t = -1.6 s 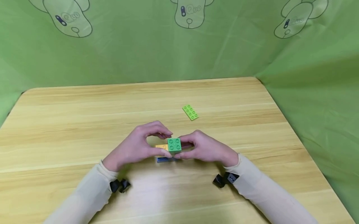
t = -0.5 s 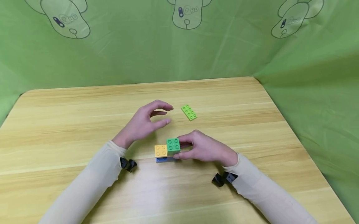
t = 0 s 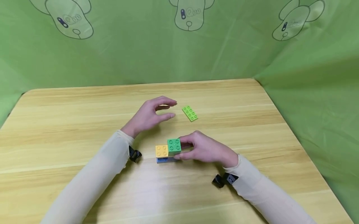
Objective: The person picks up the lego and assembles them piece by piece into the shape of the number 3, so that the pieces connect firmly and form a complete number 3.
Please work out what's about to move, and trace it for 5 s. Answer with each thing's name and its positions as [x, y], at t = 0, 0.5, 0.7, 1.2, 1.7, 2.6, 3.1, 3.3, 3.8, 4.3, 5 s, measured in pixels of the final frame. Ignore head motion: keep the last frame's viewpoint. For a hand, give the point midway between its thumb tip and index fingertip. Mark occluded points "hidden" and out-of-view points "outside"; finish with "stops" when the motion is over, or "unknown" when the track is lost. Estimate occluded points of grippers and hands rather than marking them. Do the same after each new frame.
lime green flat 2x4 lego plate: [190, 113] [190, 113] [190, 113] [190, 113] [190, 113] [183, 112] [175, 109] [172, 110] [164, 109] [161, 112] [157, 111]
left hand: [185, 110] [191, 107] [194, 107] [197, 109] [199, 112] [190, 112] [183, 109] [180, 109] [172, 109] [168, 112] [164, 112]

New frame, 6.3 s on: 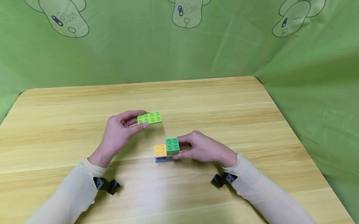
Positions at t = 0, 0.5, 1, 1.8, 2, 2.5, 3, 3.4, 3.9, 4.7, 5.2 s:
lime green flat 2x4 lego plate: [150, 118] [147, 120] [150, 125] [157, 131] [158, 132] [162, 137] [164, 140] [165, 141] [167, 144] stops
left hand: [155, 120] [152, 122] [155, 127] [161, 134] [163, 136] [167, 140] [169, 142] [170, 144] [172, 146] stops

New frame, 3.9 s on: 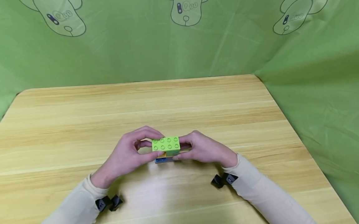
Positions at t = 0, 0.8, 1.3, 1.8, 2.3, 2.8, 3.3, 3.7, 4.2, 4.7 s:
left hand: [171, 147] [171, 147] [171, 148] [171, 147] [171, 148] [173, 147] [173, 147] [171, 147] [171, 147] [167, 154]
right hand: [179, 154] [181, 146] stops

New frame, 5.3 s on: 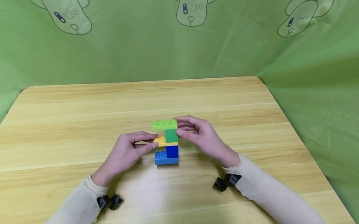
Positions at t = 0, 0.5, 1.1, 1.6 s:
lime green flat 2x4 lego plate: [165, 124] [164, 117] [164, 118] hidden
blue, yellow and green lego stack: [168, 147] [166, 142] [168, 139] hidden
right hand: [184, 126] [183, 120] [181, 118] unknown

